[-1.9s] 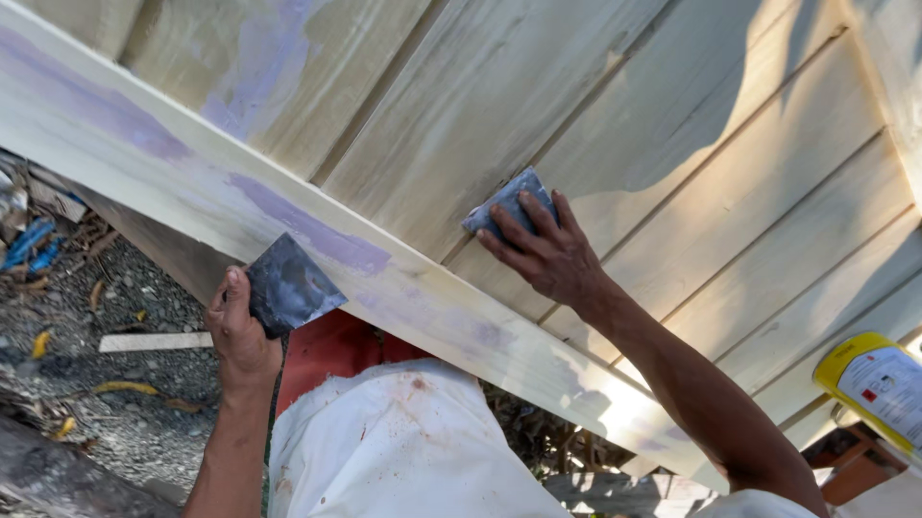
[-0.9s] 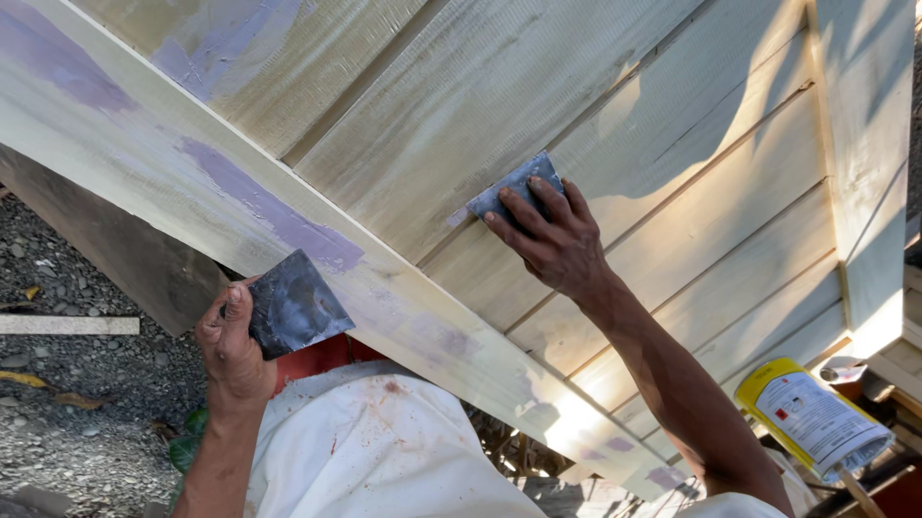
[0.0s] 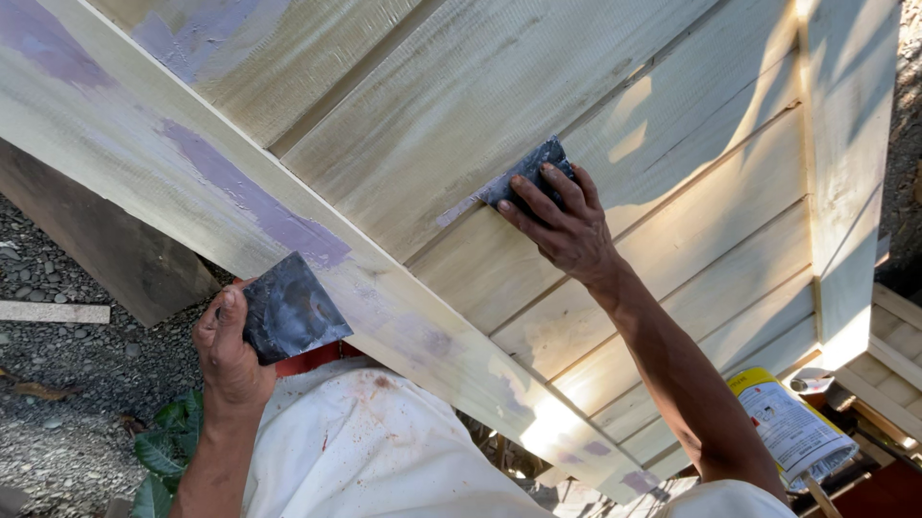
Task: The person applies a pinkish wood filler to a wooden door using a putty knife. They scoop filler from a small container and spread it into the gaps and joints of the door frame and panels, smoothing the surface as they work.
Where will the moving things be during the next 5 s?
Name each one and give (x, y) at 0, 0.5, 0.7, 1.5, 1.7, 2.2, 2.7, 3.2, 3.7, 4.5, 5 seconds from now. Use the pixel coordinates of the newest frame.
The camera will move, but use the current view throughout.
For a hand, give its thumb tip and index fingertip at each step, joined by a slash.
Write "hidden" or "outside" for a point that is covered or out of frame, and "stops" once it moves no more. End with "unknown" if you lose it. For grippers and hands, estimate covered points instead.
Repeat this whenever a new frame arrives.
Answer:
dark metal putty scraper blade: (294, 308) (293, 311) (295, 309) (352, 301) (416, 303) (437, 291) (383, 318) (360, 315) (350, 320) (339, 326) (339, 327)
dark metal putty scraper blade: (526, 177) (525, 177) (509, 195) (477, 256) (459, 318) (493, 328) (527, 239) (515, 224) (526, 214) (534, 201) (540, 202)
left hand: (230, 292)/(273, 286) (225, 292)/(271, 281) (226, 291)/(274, 279) (325, 284)/(334, 271) (401, 280)/(415, 270) (427, 290)/(430, 265) (360, 305)/(372, 289) (326, 302)/(341, 285) (311, 310)/(330, 292) (292, 316)/(315, 297) (291, 313)/(314, 293)
right hand: (525, 215)/(504, 206) (527, 222)/(505, 207) (506, 237)/(483, 221) (470, 291)/(456, 254) (460, 342)/(465, 311) (512, 327)/(504, 297) (509, 278)/(496, 259) (498, 266)/(482, 248) (515, 251)/(495, 239) (532, 244)/(507, 231) (537, 241)/(513, 230)

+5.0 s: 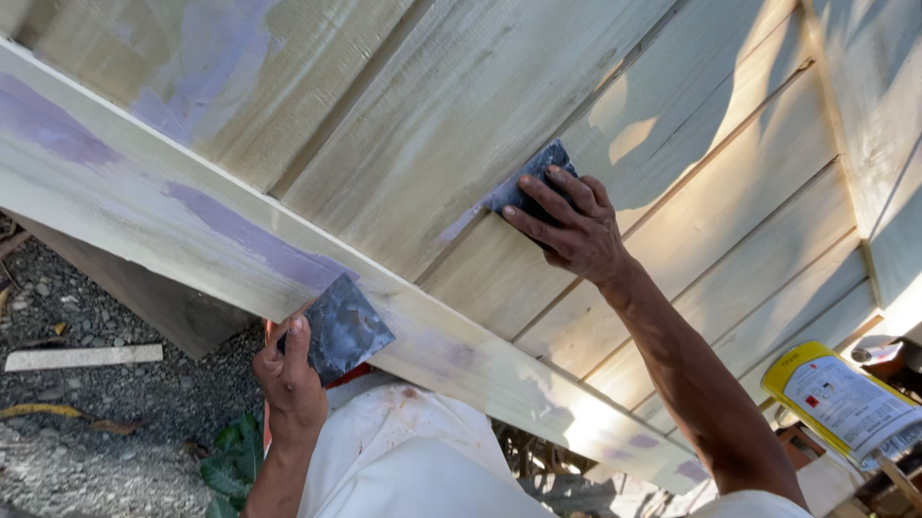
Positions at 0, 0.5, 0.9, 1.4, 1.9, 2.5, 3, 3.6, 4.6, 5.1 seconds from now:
dark metal putty scraper blade: (343, 328) (344, 326) (346, 318) (416, 303) (401, 352) (392, 348) (366, 386) (428, 428) (427, 331) (482, 367)
dark metal putty scraper blade: (532, 181) (528, 190) (520, 200) (482, 329) (453, 397) (567, 403) (381, 473) (430, 491) (684, 428) (656, 353)
left hand: (293, 318)/(316, 297) (295, 316)/(322, 296) (300, 309)/(327, 291) (397, 276)/(412, 257) (401, 322)/(418, 305) (379, 318)/(390, 285) (360, 381)/(369, 340) (397, 431)/(415, 409) (423, 333)/(419, 308) (483, 359)/(479, 337)
right hand: (534, 222)/(507, 213) (534, 230)/(505, 220) (522, 238)/(493, 226) (455, 377)/(468, 339) (471, 364)/(473, 343) (563, 422)/(571, 408) (405, 477)/(406, 448) (447, 500)/(457, 479) (678, 443)/(687, 431) (660, 366)/(658, 347)

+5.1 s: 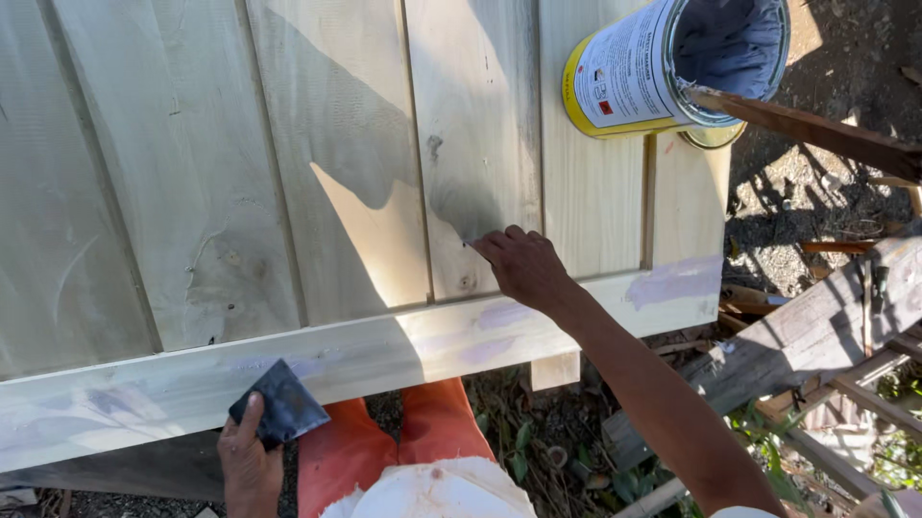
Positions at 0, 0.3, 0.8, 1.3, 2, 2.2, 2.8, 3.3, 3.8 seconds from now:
dark metal putty scraper blade: (282, 404) (346, 400) (366, 378) (404, 341) (408, 354) (337, 362) (321, 361) (357, 362) (296, 379)
dark metal putty scraper blade: (478, 245) (485, 253) (485, 234) (442, 344) (466, 343) (473, 282) (471, 256) (460, 264) (381, 360)
left hand: (265, 400)/(256, 379) (324, 387)/(324, 371) (349, 375)/(351, 361) (391, 333)/(394, 326) (389, 362)/(394, 341) (315, 358)/(329, 356) (291, 356)/(307, 387) (346, 355)/(344, 340) (274, 389)/(278, 366)
right hand: (496, 254)/(477, 238) (484, 270)/(467, 248) (487, 267)/(465, 245) (453, 366)/(439, 340) (461, 351)/(454, 327) (491, 304)/(461, 291) (483, 285)/(457, 278) (483, 276)/(457, 269) (396, 367)/(379, 352)

